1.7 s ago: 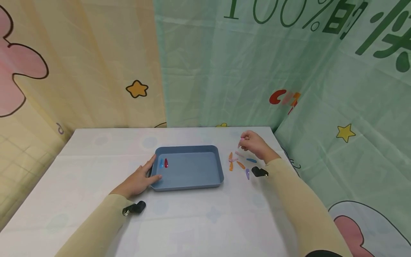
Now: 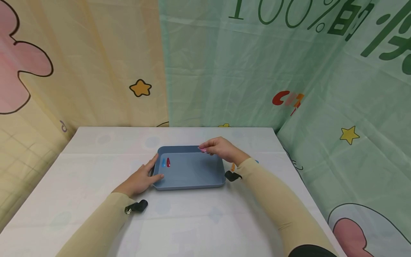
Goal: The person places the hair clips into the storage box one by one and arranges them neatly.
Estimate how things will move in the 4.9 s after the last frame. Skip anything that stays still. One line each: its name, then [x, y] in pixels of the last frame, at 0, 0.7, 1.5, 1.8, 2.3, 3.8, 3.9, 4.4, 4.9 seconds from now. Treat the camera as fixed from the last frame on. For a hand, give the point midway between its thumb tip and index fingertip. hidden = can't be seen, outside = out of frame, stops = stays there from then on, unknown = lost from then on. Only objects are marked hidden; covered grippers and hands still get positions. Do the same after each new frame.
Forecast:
bright pink hair clip: [204, 150] [194, 150] [177, 153] [175, 156] [173, 159] stops
right hand: [200, 150] [190, 150] [174, 154] [171, 158] [170, 159] stops

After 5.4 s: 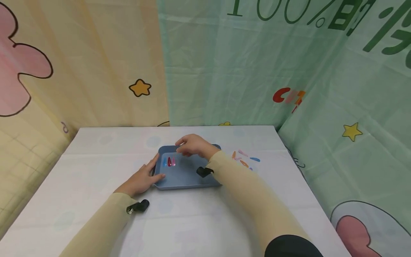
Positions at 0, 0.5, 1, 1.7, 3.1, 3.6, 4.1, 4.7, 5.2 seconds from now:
blue hair clip: [255, 159] [255, 159] [255, 159] [255, 159] [255, 159] [256, 159] [256, 157] [249, 148] [239, 143]
right hand: [174, 149] [216, 131] [249, 146] [255, 158] [254, 161] [255, 160] [255, 157] [248, 147] [237, 142]

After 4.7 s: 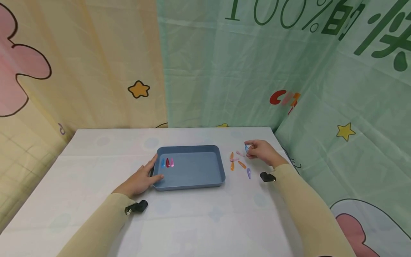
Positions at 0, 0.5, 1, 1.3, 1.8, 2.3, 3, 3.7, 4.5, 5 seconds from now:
blue hair clip: [247, 148] [237, 143] [223, 141] [213, 142] [195, 145] [181, 150] [178, 158] [176, 161] stops
right hand: [245, 148] [235, 142] [221, 141] [211, 142] [193, 144] [178, 151] [174, 158] [174, 161] stops

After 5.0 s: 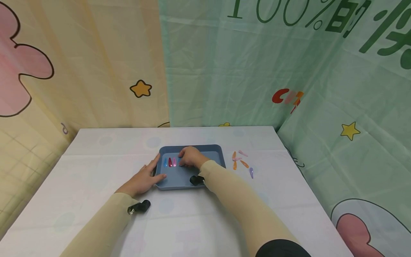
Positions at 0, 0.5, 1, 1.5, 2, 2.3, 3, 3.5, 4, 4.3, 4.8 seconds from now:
right hand: [177, 162] [177, 162] [180, 157] [205, 140] [236, 147] [244, 155] [251, 170] [252, 174] [250, 174] [249, 173] [246, 173]

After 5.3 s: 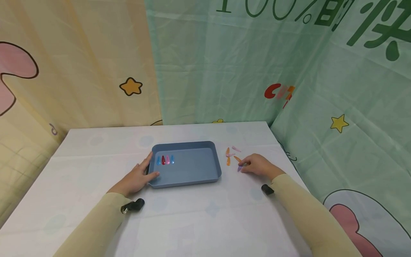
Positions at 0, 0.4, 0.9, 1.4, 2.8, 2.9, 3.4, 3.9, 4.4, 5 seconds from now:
purple hair clip: [240, 168] [237, 167] [235, 167] [237, 167] [233, 155] [233, 153] [219, 148] [201, 145] [186, 147] [178, 151]
right hand: [239, 169] [238, 169] [236, 169] [236, 170] [232, 157] [231, 156] [215, 147] [197, 145] [183, 147] [175, 151]

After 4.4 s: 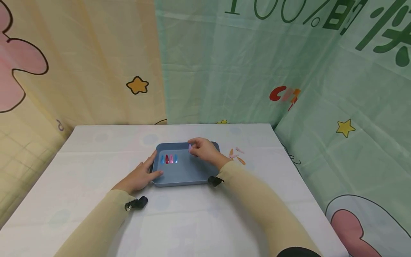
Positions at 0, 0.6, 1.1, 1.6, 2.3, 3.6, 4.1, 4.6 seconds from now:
purple hair clip: [190, 147] [182, 151] [180, 156] stops
right hand: [187, 147] [179, 151] [178, 157] [179, 159] [178, 159] [195, 138] [236, 144] [241, 158]

